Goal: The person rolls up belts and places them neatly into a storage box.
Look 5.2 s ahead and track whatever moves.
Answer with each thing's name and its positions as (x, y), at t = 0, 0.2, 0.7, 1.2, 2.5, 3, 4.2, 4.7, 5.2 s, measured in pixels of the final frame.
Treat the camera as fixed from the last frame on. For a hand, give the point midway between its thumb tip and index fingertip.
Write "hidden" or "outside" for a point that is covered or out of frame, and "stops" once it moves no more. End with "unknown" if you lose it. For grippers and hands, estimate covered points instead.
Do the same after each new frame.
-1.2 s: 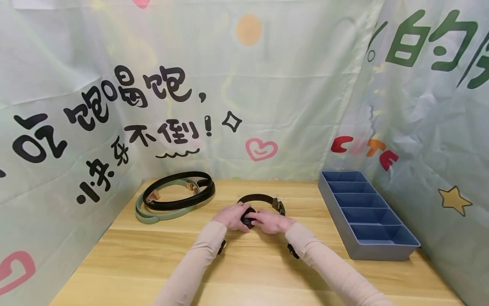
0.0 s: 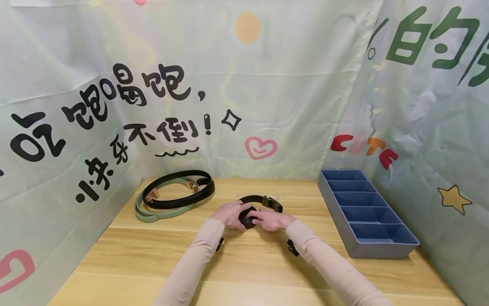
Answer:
left hand: (253, 218) (253, 217) (254, 216) (256, 215) (256, 213) (256, 211) (251, 212) (254, 211) (260, 201)
right hand: (252, 220) (251, 220) (252, 220) (252, 216) (256, 209) (257, 208) (258, 218) (257, 219) (260, 209)

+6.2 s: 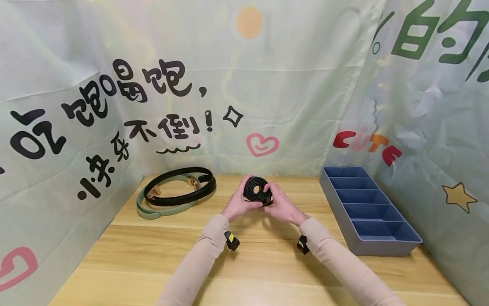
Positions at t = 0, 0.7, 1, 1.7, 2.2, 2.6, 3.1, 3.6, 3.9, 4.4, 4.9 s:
black belt with dark metal buckle: (258, 190) (265, 202) (266, 204) (270, 204) (270, 201) (284, 199) (330, 187) (360, 189) (358, 194) (358, 199) (355, 198)
left hand: (262, 191) (270, 200) (270, 197) (269, 200) (269, 191) (282, 192) (301, 214) (336, 229) (353, 238) (358, 246) (354, 244)
right hand: (268, 199) (272, 198) (274, 199) (270, 203) (269, 202) (286, 198) (328, 181) (357, 183) (353, 191) (349, 199) (349, 192)

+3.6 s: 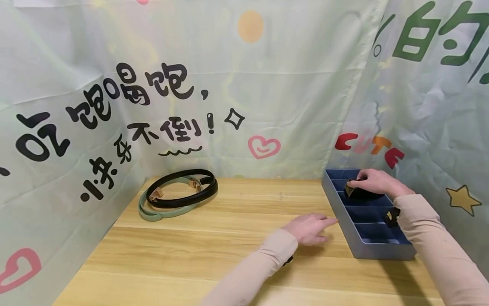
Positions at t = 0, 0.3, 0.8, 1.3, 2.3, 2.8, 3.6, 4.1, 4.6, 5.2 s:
black belt with dark metal buckle: (362, 191) (361, 197) stops
black belt with rose-gold buckle: (182, 189) (182, 189) (182, 189) (182, 189) (182, 189) (182, 189) (181, 189) (184, 189) (192, 183) (230, 189)
left hand: (338, 231) (355, 240) (360, 249) (356, 246) (269, 212) (217, 195) (164, 199) (167, 201) (183, 192) (218, 198)
right hand: (359, 185) (355, 193) (351, 201) (351, 194) (322, 197) (297, 217) (248, 213) (231, 215) (227, 206) (252, 208)

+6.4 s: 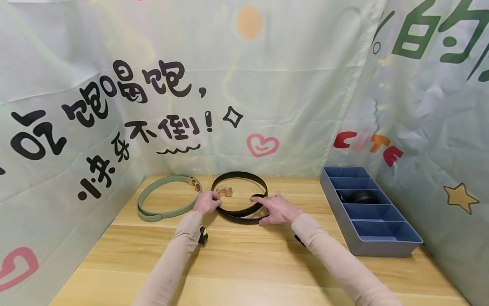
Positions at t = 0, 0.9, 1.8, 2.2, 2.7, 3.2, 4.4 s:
left hand: (224, 204) (231, 198) (264, 225) (270, 231) (272, 228) (271, 225) (269, 224)
right hand: (259, 212) (278, 209) (282, 215) (280, 225) (275, 223) (271, 220) (268, 221)

